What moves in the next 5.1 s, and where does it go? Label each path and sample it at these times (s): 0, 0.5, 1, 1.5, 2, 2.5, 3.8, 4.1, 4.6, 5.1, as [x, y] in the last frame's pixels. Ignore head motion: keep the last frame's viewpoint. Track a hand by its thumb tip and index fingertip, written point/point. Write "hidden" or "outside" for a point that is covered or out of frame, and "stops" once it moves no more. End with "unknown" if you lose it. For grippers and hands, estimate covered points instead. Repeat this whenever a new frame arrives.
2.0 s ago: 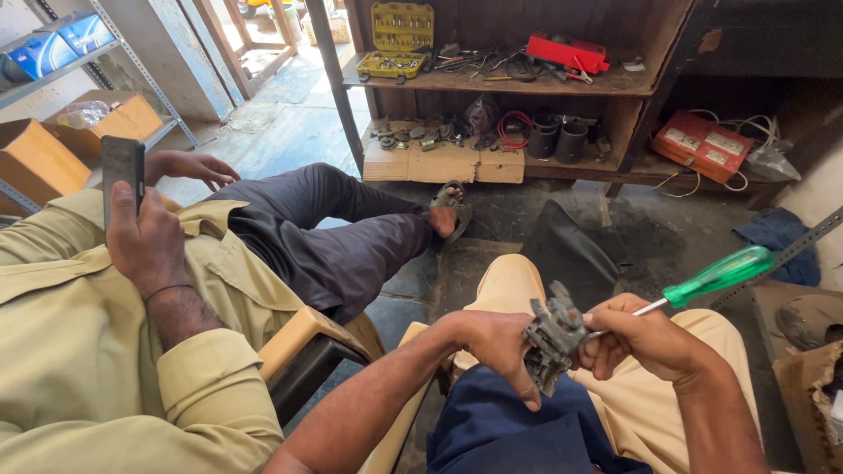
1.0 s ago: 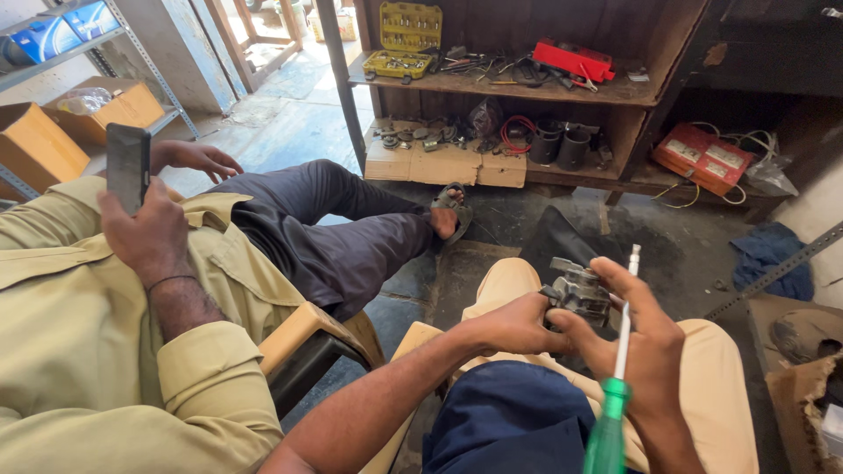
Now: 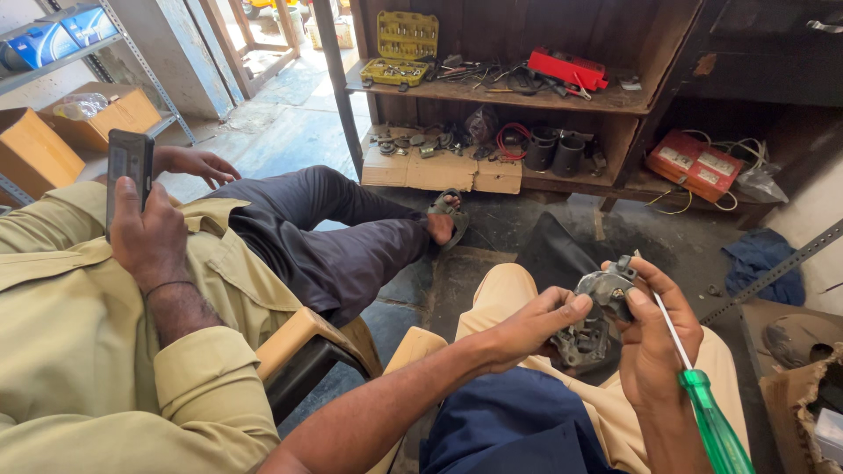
grey metal carburetor: [595, 308] [578, 279] [561, 268] [589, 291] [590, 276] [579, 286] [543, 285] [534, 275] [515, 251] [526, 273]
green-handled screwdriver: [690, 374] [672, 393] [601, 390] [589, 406] [577, 404] [610, 384] [586, 375] [609, 372] [628, 375] [608, 385]
left hand: [585, 303]/[584, 309] [551, 282]/[570, 296] [533, 273]/[561, 275] [551, 283]/[583, 280] [557, 277]/[584, 289] [557, 264]/[590, 286] [526, 258]/[578, 287] [520, 250]/[570, 273] [510, 238]/[548, 247] [542, 278]/[558, 262]
right hand: [638, 294]/[635, 263] [680, 307]/[664, 276] [565, 322]/[577, 307] [557, 329]/[573, 320] [561, 329]/[572, 317] [577, 321]/[584, 315] [573, 318]/[584, 305] [585, 311]/[600, 287] [606, 300]/[620, 292] [561, 318]/[572, 290]

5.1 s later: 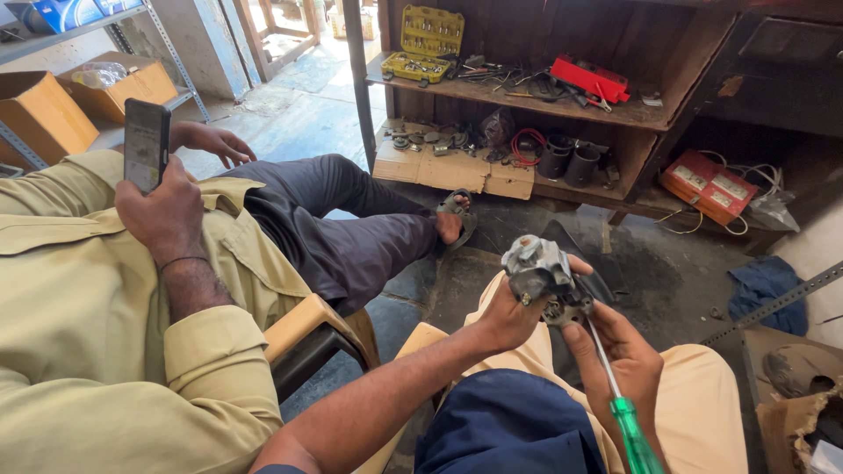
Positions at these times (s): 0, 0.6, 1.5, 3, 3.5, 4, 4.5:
grey metal carburetor: [543, 276] [541, 273] [535, 282] [527, 266] [505, 279] [508, 297] [513, 295]
green-handled screwdriver: [616, 395] [601, 403] [644, 421] [590, 396] [617, 414] [602, 419] [588, 423]
left hand: [560, 283]/[577, 268] [547, 270]/[571, 284] [546, 288]/[560, 288] [507, 238]/[547, 262] [526, 265]/[538, 251] [536, 290]/[555, 273] [538, 279]/[561, 282]
right hand: [574, 324]/[586, 297] [554, 339]/[570, 304] [584, 344]/[567, 341] [558, 338]/[575, 311] [600, 349]/[587, 336] [575, 351]/[573, 351] [548, 350]/[551, 334]

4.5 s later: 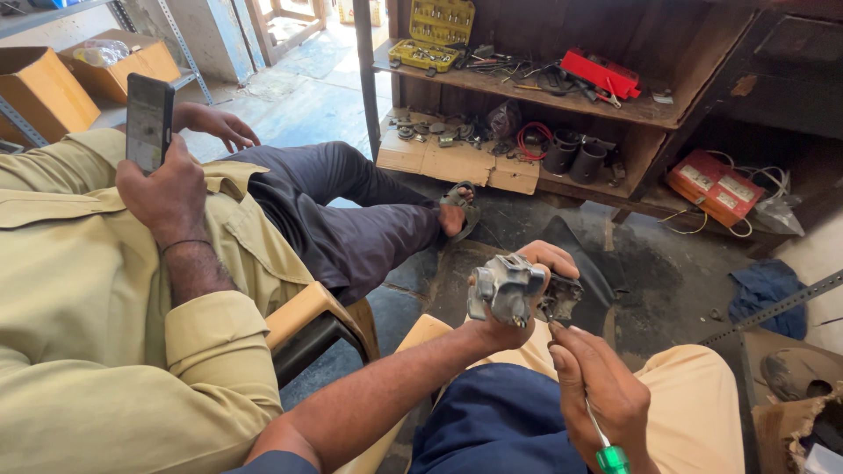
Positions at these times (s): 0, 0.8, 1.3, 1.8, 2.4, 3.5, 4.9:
grey metal carburetor: [522, 290] [522, 267] [526, 265] [534, 269] [518, 272] [537, 282] [543, 302]
green-handled screwdriver: [594, 421] [576, 415] [619, 410] [636, 408] [593, 416] [558, 408] [580, 391]
left hand: [549, 274]/[571, 278] [525, 243]/[560, 264] [530, 238]/[560, 256] [538, 244]/[566, 264] [526, 248]/[564, 262] [566, 260]/[580, 271] [572, 298]/[571, 288]
right hand: [555, 347]/[559, 330] [552, 348]/[559, 328] [591, 335]/[573, 317] [607, 334]/[578, 319] [579, 357]/[572, 342] [545, 332]/[554, 322] [558, 336]/[556, 324]

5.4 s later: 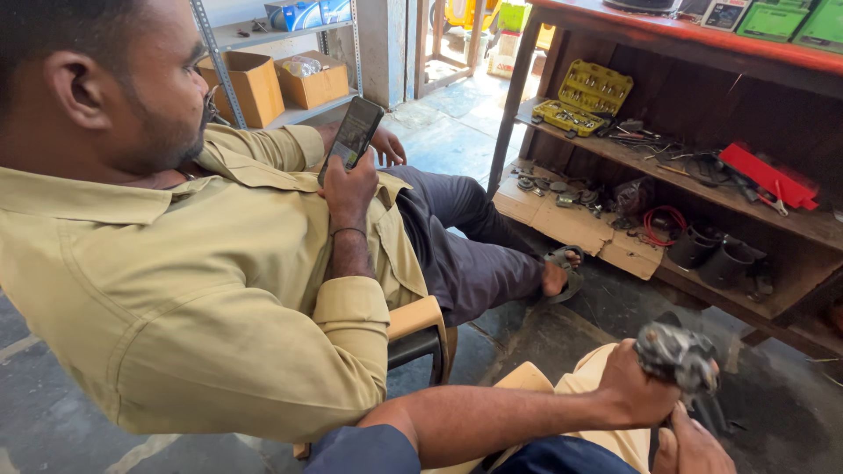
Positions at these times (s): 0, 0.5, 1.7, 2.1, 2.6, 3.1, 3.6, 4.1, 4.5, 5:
grey metal carburetor: [678, 358] [651, 342] [666, 363] [665, 360] [689, 386] [671, 359] [666, 364] [661, 362] [661, 352] [665, 357]
green-handled screwdriver: outside [708, 470] outside outside outside outside outside outside outside outside
left hand: [687, 368]/[705, 375] [663, 313]/[699, 356] [677, 331]/[714, 378] [671, 326]/[710, 373] [704, 415]/[723, 408] [692, 369]/[715, 387] [671, 333]/[709, 379] [675, 338]/[708, 375] [668, 328]/[704, 363] [672, 330]/[708, 373]
right hand: [666, 423]/[677, 405] [707, 444]/[710, 423] [671, 439]/[678, 428] [702, 447]/[693, 435] [688, 437]/[688, 430] [680, 427]/[685, 416] [670, 435]/[681, 421] [700, 440]/[694, 420] [711, 443]/[703, 431] [683, 437]/[687, 418]

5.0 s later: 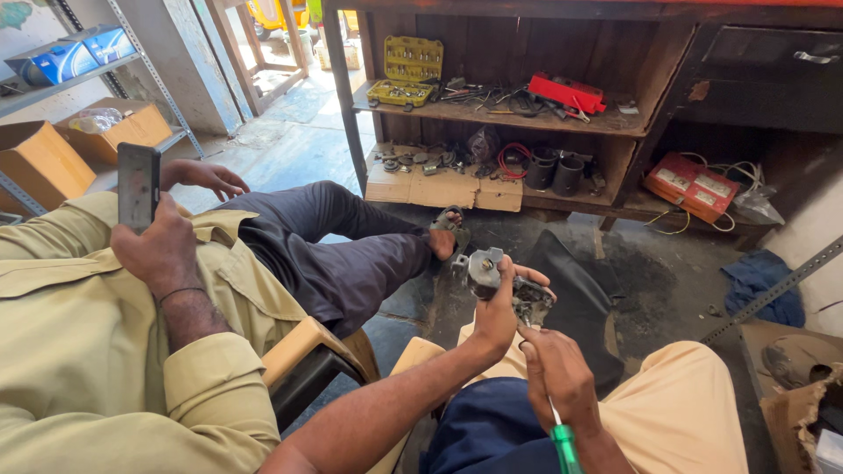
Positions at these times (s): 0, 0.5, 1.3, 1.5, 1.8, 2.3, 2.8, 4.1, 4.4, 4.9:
green-handled screwdriver: [553, 411] [576, 408] [559, 405] [559, 401] [624, 385] [551, 403] [590, 404] [606, 419] [603, 420] [550, 417]
left hand: [501, 258]/[540, 281] [498, 258]/[539, 279] [533, 275]/[549, 290] [533, 274]/[548, 294] [536, 273]/[553, 302] [520, 259]/[546, 288] [512, 263]/[546, 279] [506, 261]/[545, 273] [519, 269]/[554, 282] [520, 270]/[548, 278]
right hand: [530, 345]/[528, 328] [555, 341]/[538, 328] [530, 340]/[542, 315] [528, 343]/[538, 325] [560, 318]/[541, 327] [523, 338]/[543, 337] [557, 333]/[541, 336] [557, 336]/[536, 356] [550, 336]/[536, 357] [534, 339]/[544, 356]

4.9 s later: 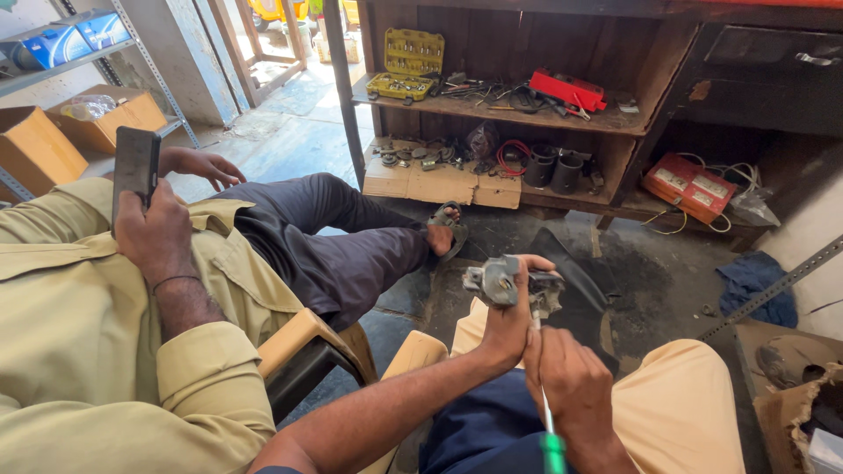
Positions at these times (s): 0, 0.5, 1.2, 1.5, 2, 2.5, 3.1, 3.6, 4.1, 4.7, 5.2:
grey metal carburetor: [512, 284] [505, 282] [510, 285] [516, 284] [512, 273] [500, 270] [501, 275] [499, 276] [498, 269] [500, 278] [505, 271]
green-handled screwdriver: [547, 408] [581, 411] [591, 414] [561, 403] [533, 399] [536, 374] [591, 391] [575, 385] [526, 393] [520, 396] [601, 391]
left hand: [519, 263]/[546, 271] [508, 257]/[548, 270] [516, 260]/[556, 277] [534, 269]/[554, 283] [524, 275]/[539, 289] [508, 249]/[534, 274] [513, 252]/[540, 271] [514, 254]/[540, 274] [504, 245]/[538, 266] [493, 249]/[539, 272] [518, 243]/[542, 270]
right hand: [532, 332]/[542, 348] [546, 330]/[542, 334] [548, 330]/[539, 343] [535, 328]/[537, 343] [518, 335]/[533, 349] [519, 337]/[543, 308] [551, 325]/[539, 315] [537, 328]/[523, 334] [513, 337]/[525, 333] [513, 338]/[523, 346] [571, 327]/[547, 323]

